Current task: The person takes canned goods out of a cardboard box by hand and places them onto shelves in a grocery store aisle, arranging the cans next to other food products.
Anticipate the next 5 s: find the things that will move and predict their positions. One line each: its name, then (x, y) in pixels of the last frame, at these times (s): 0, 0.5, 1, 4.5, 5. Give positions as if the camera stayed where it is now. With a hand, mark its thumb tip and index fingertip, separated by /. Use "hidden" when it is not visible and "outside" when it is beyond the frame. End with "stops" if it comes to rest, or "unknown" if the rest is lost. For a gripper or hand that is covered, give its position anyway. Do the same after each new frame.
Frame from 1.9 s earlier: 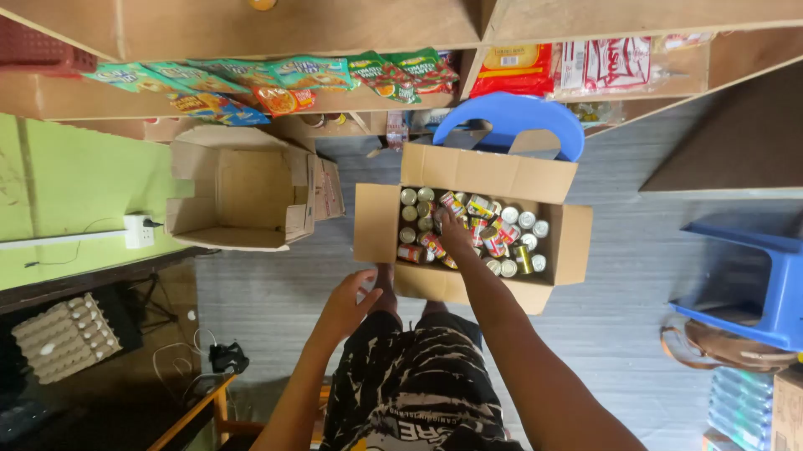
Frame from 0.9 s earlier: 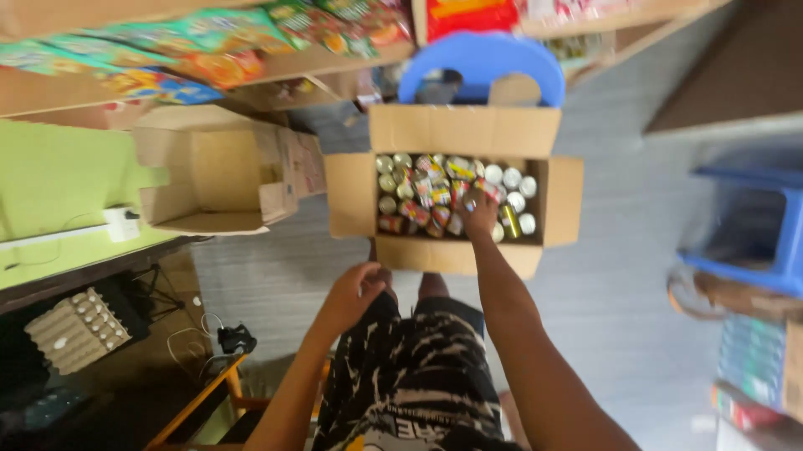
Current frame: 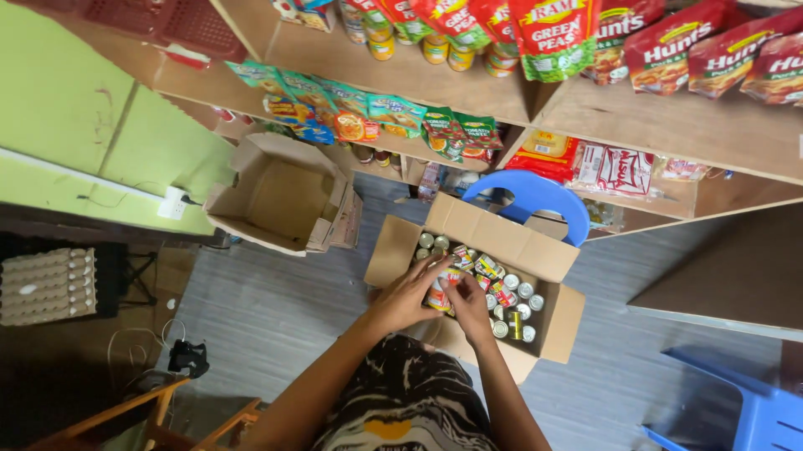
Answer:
red Family's sardine can: (442, 289) (415, 230) (340, 79) hidden hidden
left hand: (439, 319)/(447, 258) (405, 275)/(395, 205) (361, 106)/(308, 46) unknown
right hand: (444, 281)/(449, 281) (411, 252)/(421, 225) (389, 226)/(421, 178) (400, 250)/(412, 220) (408, 251)/(420, 220)

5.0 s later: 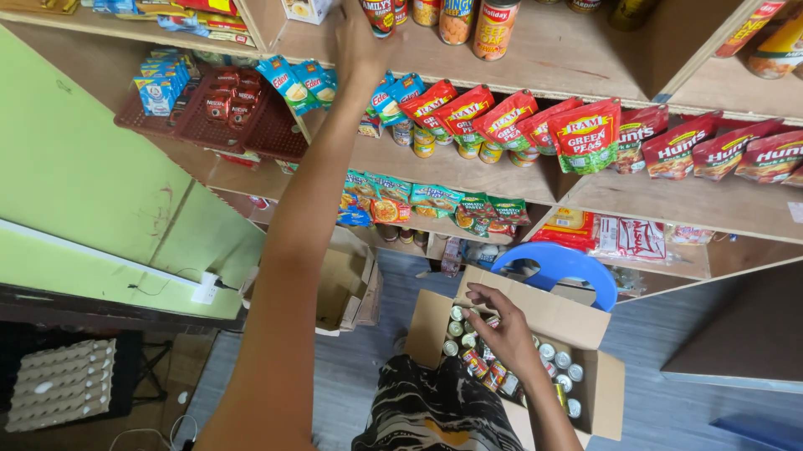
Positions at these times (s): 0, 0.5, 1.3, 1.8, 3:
red and yellow sardine can: (476, 363) (476, 363) (476, 363) (475, 342) (456, 271)
left hand: (397, 24)/outside (420, 105)/(394, 96) (495, 342)/(492, 327) (476, 362)/(470, 345) (474, 269)/(469, 252)
right hand: (465, 313)/(471, 285) (499, 323)/(506, 301) (495, 362)/(500, 345) (483, 342)/(479, 330) (491, 284)/(493, 261)

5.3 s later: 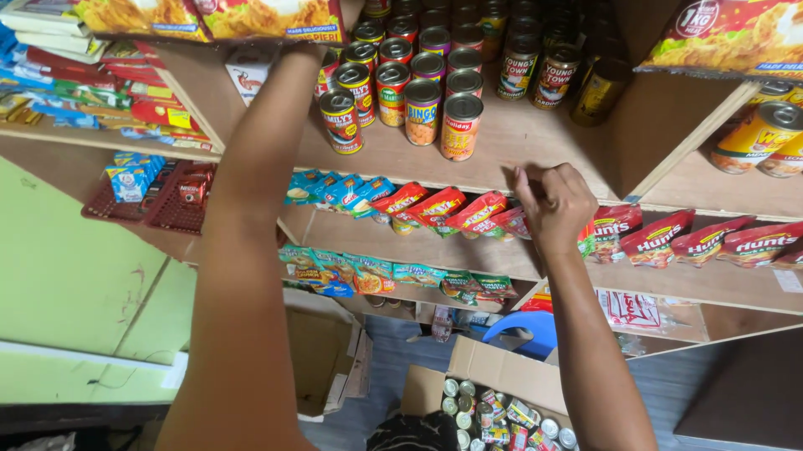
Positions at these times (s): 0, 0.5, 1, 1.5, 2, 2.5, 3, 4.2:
red and yellow sardine can: (496, 428) (496, 428) (496, 428) (496, 428) (483, 433) (479, 429) (476, 423) (421, 339)
right hand: (519, 169)/(535, 182) (515, 161)/(528, 171) (489, 332)/(491, 324) outside (474, 437)/(492, 414) (473, 439)/(481, 417) (465, 429)/(480, 414) (437, 369)/(446, 323)

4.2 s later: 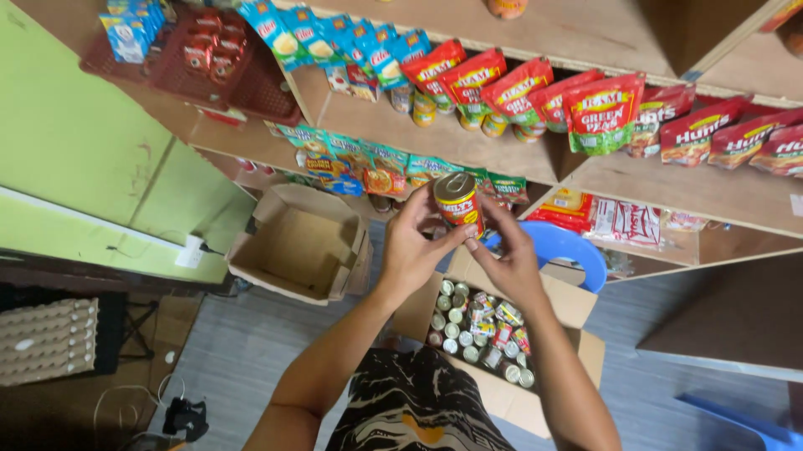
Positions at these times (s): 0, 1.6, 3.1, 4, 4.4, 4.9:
red Family's sardine can: (491, 289) (491, 289) (491, 289) (476, 287) (472, 285) (469, 280)
left hand: (467, 226)/(447, 179) outside (461, 344)/(458, 324) (433, 341)/(428, 325) (420, 343)/(415, 328) (425, 329)/(420, 315)
right hand: (467, 238)/(483, 194) (607, 6)/(629, 21) (483, 352)/(487, 346) (462, 305)/(467, 287) (468, 302)/(468, 284) (458, 298)/(471, 281)

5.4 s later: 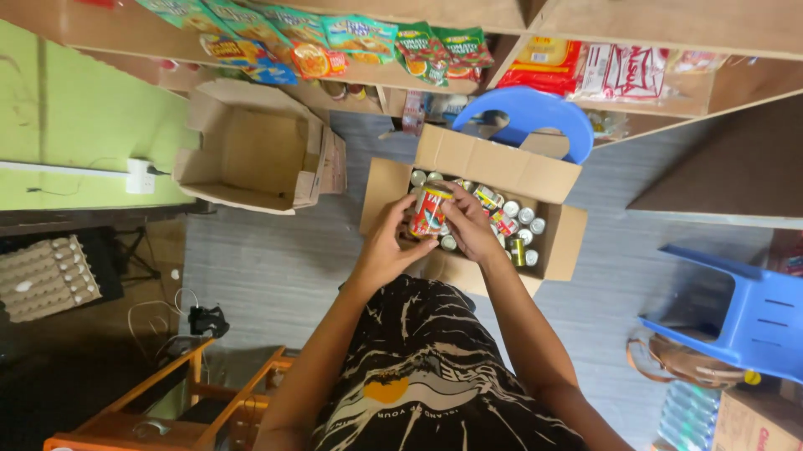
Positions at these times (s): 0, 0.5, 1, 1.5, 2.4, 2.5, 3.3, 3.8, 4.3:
red Family's sardine can: (430, 212) (338, 256) outside outside outside outside hidden hidden hidden
left hand: (434, 242)/(412, 194) (402, 224)/(375, 178) outside outside outside outside outside (409, 185)/(405, 166) (441, 242)/(428, 246)
right hand: (443, 202)/(432, 184) (390, 209)/(396, 170) outside outside outside outside outside (447, 173)/(444, 167) (461, 274)/(461, 273)

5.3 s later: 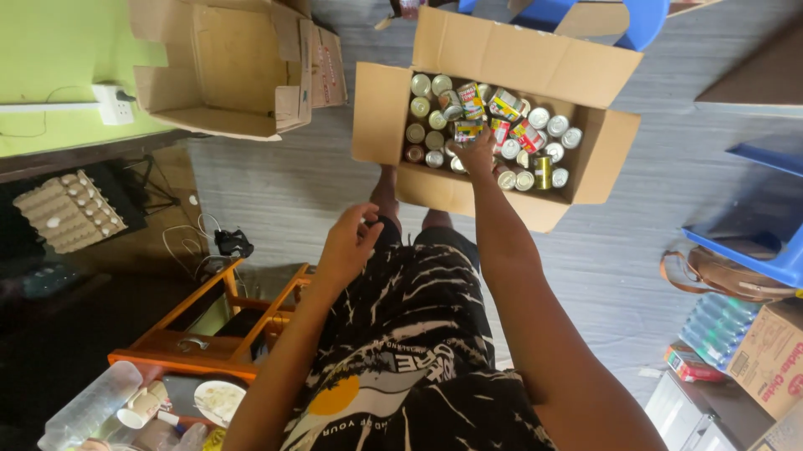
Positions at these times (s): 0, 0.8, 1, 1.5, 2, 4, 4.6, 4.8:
green and yellow Young's Town sardine can: (468, 130) (438, 150) (392, 175) (352, 187) (336, 175) hidden hidden hidden
left hand: (380, 228)/(374, 208) (374, 225)/(368, 203) (384, 217)/(367, 171) (350, 219)/(317, 163) (316, 221)/(277, 134) unknown
right hand: (448, 145)/(490, 121) (443, 153)/(445, 158) (413, 167)/(403, 176) (365, 226)/(374, 173) (359, 216)/(371, 160) (385, 218)/(391, 171) (411, 217)/(418, 173) (423, 220)/(433, 176)

